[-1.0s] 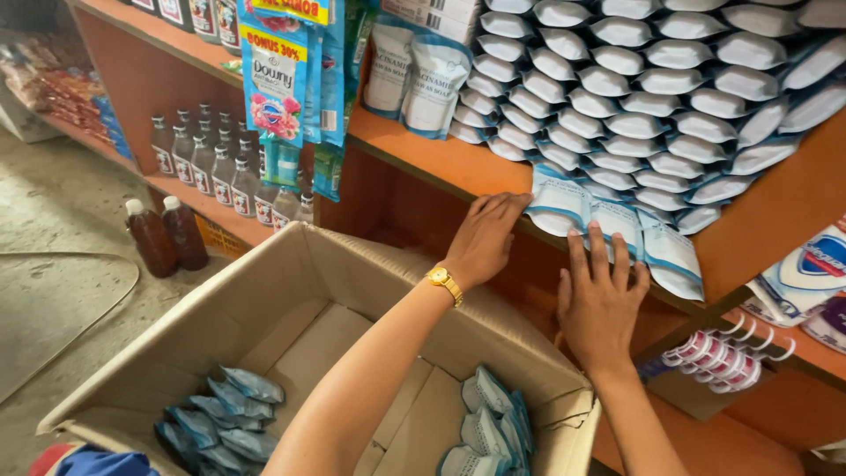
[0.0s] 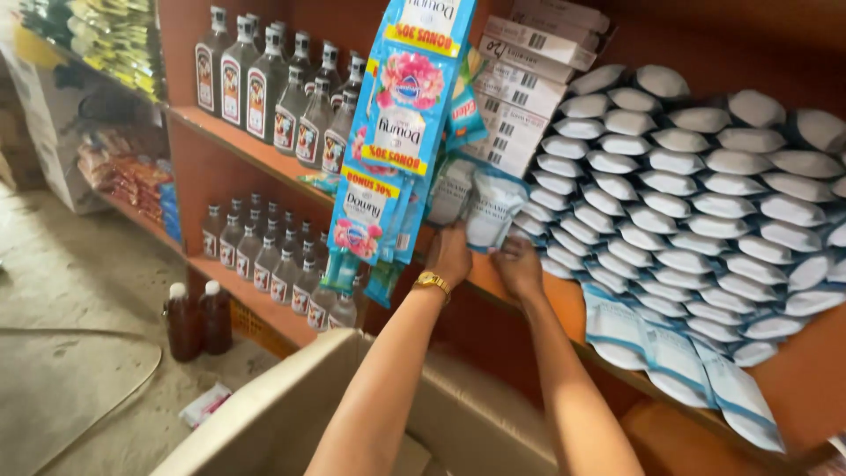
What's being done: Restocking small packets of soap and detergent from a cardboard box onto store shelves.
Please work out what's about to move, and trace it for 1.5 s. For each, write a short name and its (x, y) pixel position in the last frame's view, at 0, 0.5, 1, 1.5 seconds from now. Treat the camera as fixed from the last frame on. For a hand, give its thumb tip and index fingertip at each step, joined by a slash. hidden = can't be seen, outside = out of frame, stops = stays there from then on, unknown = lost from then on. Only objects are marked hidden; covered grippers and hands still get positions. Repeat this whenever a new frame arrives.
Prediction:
white and blue soap pouch: (494, 209) (494, 211) (502, 224) (545, 292)
left hand: (463, 244)/(463, 229) (470, 240)/(461, 221) (475, 251)/(467, 238) (513, 283)/(512, 278)
right hand: (494, 250)/(505, 237) (488, 238)/(491, 237) (494, 260)/(517, 245) (537, 297)/(548, 291)

